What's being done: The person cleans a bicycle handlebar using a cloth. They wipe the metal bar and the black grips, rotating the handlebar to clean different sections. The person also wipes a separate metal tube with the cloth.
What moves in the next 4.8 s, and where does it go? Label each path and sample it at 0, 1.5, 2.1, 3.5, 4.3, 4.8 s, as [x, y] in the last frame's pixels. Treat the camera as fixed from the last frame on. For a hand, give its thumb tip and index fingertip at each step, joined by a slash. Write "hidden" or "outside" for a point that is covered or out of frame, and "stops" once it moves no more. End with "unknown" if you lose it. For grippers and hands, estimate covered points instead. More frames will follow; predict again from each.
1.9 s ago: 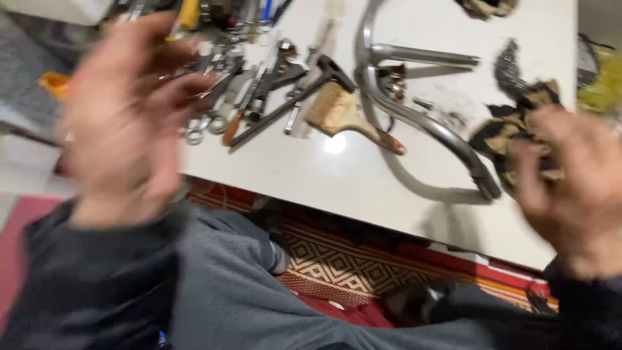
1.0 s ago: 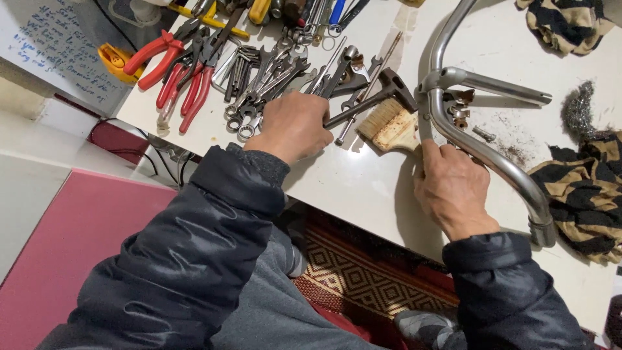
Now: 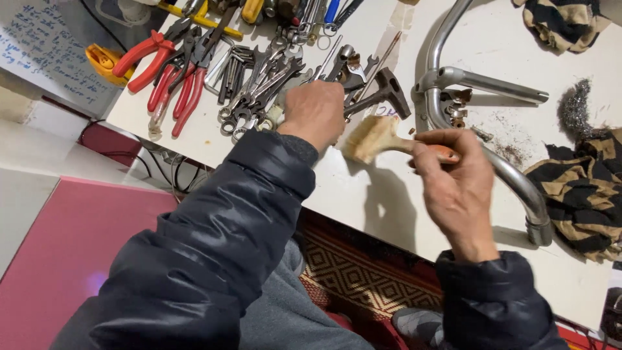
metal bicycle handlebar with stem and black grips: [433, 79] [433, 79] [433, 79] [427, 67] [442, 35] [420, 43]
wooden-handled paintbrush: [386, 141] [429, 187] [465, 205] [448, 189] stops
dark metal hammer: [358, 106] [377, 91] [385, 96] [317, 111] stops
left hand: [328, 116]/[326, 113] [370, 96]/[358, 96] [394, 110]/[387, 111] [451, 126]/[422, 137] [444, 83]/[442, 96] [438, 49]/[429, 48]
right hand: [423, 148]/[428, 138] [458, 210]/[457, 186] [468, 260]/[460, 234] [473, 198]/[479, 170] [499, 180]/[501, 161] [498, 190]/[495, 180]

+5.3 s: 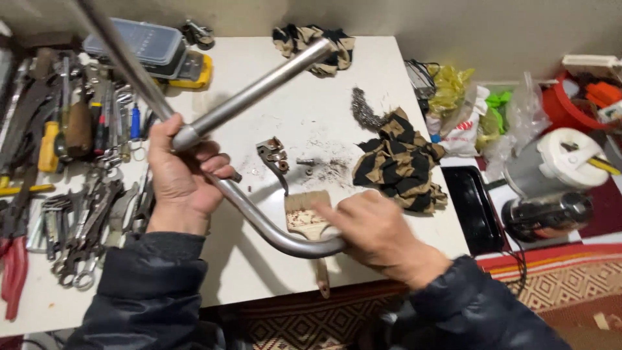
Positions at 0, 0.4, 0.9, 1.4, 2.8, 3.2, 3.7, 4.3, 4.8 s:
metal bicycle handlebar with stem and black grips: [185, 139] [194, 132] [207, 133] [239, 143] [259, 156] [260, 157] [254, 151] [255, 153] [243, 149]
black and tan striped cloth: [401, 173] [403, 166] [477, 114] [315, 127] [341, 190] [394, 171] [375, 124] [388, 153] [439, 120]
left hand: [170, 111]/[188, 139] [180, 104]/[189, 133] [196, 110]/[194, 131] [225, 117]/[223, 147] [246, 139]/[263, 146] [246, 136]/[246, 155] [236, 131]/[239, 149] [230, 124]/[244, 148] [210, 115]/[222, 158]
right hand: [334, 225]/[316, 201] [408, 197]/[420, 153] [503, 133]/[502, 107] [339, 128]/[321, 84] [342, 167]/[330, 143] [394, 167]/[389, 145] [379, 128]/[383, 105] [395, 142]/[392, 126] [479, 117]/[469, 72]

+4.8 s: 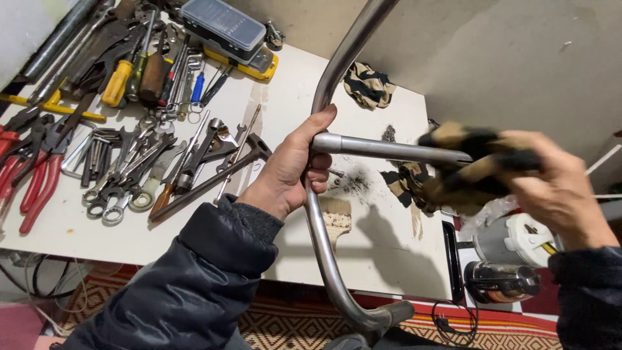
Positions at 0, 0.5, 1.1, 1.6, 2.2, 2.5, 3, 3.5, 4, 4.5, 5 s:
metal bicycle handlebar with stem and black grips: [322, 142] [335, 149] [335, 146] [335, 137] [347, 141] [354, 140] [345, 140] [359, 149] [368, 148] [354, 153] [349, 155]
black and tan striped cloth: [471, 167] [353, 154] [428, 188] [557, 54] [405, 59] [461, 69] [375, 65] [477, 84] [376, 103] [573, 39] [553, 55]
left hand: [326, 106]/[318, 142] [344, 107]/[328, 150] [331, 103]/[329, 149] [305, 90]/[336, 145] [317, 83]/[339, 148] [327, 87]/[349, 150] [311, 88]/[337, 149] [340, 103]/[363, 162] [346, 92]/[357, 158] [340, 105]/[358, 162] [339, 113]/[348, 163]
right hand: [501, 173]/[502, 140] [366, 161]/[354, 134] [436, 186]/[430, 166] [615, 71]/outside [409, 56]/[398, 59] [471, 66]/[485, 53] [377, 77]/[343, 66] [485, 53]/[476, 27] [381, 52]/[391, 62] [592, 18]/outside [563, 50]/outside

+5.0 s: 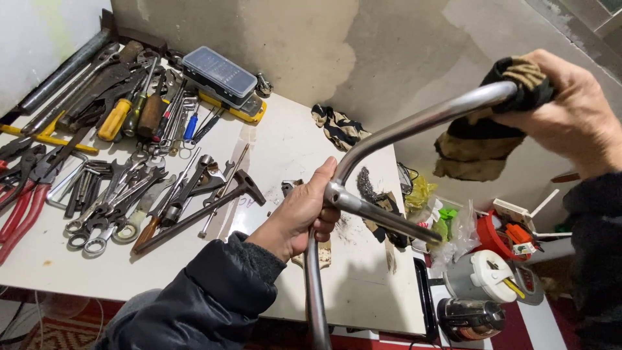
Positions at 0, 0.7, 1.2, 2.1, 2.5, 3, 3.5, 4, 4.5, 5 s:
metal bicycle handlebar with stem and black grips: [336, 193] [346, 209] [348, 206] [337, 197] [341, 202] [355, 197] [350, 196] [345, 190] [345, 194] [349, 200]
black and tan striped cloth: [491, 122] [555, 163] [470, 137] [519, 84] [519, 109] [549, 115] [617, 64] [537, 92] [581, 152] [537, 74]
left hand: [328, 158]/[335, 200] [340, 168]/[340, 218] [339, 164]/[341, 213] [326, 154]/[333, 202] [332, 163]/[341, 210] [376, 201]/[366, 177] [376, 185]/[367, 196] [371, 184]/[360, 193] [373, 196]/[360, 197] [367, 191]/[359, 200]
right hand: [497, 119]/[499, 80] [556, 146]/[514, 116] [469, 80]/[481, 79] [539, 72]/[553, 6] [521, 116]/[526, 64] [548, 115]/[565, 68] outside [537, 95]/[573, 30] [577, 137]/[548, 119] [538, 24]/[586, 25]

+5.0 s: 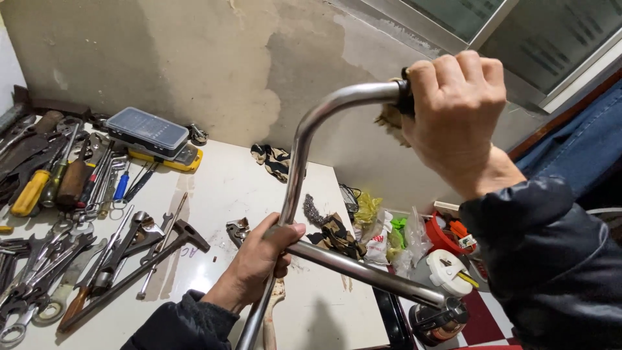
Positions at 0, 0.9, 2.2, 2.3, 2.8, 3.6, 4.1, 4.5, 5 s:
metal bicycle handlebar with stem and black grips: [283, 236] [275, 235] [277, 239] [274, 235] [269, 233] [272, 236] [271, 237] [260, 231] [247, 224]
black and tan striped cloth: [398, 109] [418, 118] [440, 149] [424, 132] [391, 129] [366, 120] [398, 163] [381, 131] [427, 124]
left hand: [297, 225]/[294, 234] [292, 223]/[289, 231] [297, 235]/[289, 238] [293, 230]/[289, 234] [287, 226]/[287, 231] [293, 229]/[289, 234] [293, 233]/[285, 238] [282, 226]/[275, 232] [264, 212]/[262, 215]
right hand: [390, 73]/[416, 72] [425, 83]/[441, 75] [447, 120]/[453, 125] [432, 95]/[449, 101] [371, 90]/[416, 74] [368, 82]/[396, 89] [394, 144]/[390, 130] [381, 100]/[402, 77] [458, 95]/[438, 105]

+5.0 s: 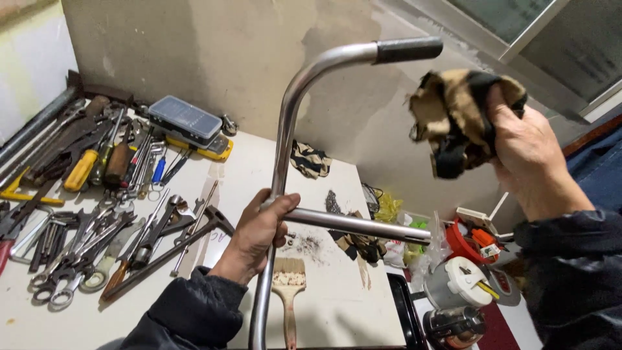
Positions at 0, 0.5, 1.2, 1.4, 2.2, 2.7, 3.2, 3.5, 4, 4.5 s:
metal bicycle handlebar with stem and black grips: [276, 208] [283, 210] [285, 211] [278, 204] [265, 199] [257, 197] [266, 198] [238, 189] [239, 188] [247, 195]
black and tan striped cloth: [462, 117] [450, 84] [460, 96] [456, 128] [387, 202] [365, 303] [305, 324] [386, 299] [391, 296] [389, 293]
left hand: [293, 197]/[290, 200] [301, 202]/[296, 207] [297, 202]/[300, 206] [294, 194]/[293, 194] [283, 186]/[278, 192] [274, 183]/[268, 191] [285, 187]/[276, 193] [255, 174]/[246, 174] [253, 175]/[244, 172] [258, 182]/[250, 178]
right hand: [497, 88]/[473, 98] [470, 40]/[460, 26] [481, 65]/[458, 59] [488, 88]/[465, 90] [398, 201]/[385, 174] [380, 331]/[375, 270] [315, 338]/[313, 298] [377, 298]/[379, 282] [418, 291]/[386, 271] [399, 287]/[388, 271]

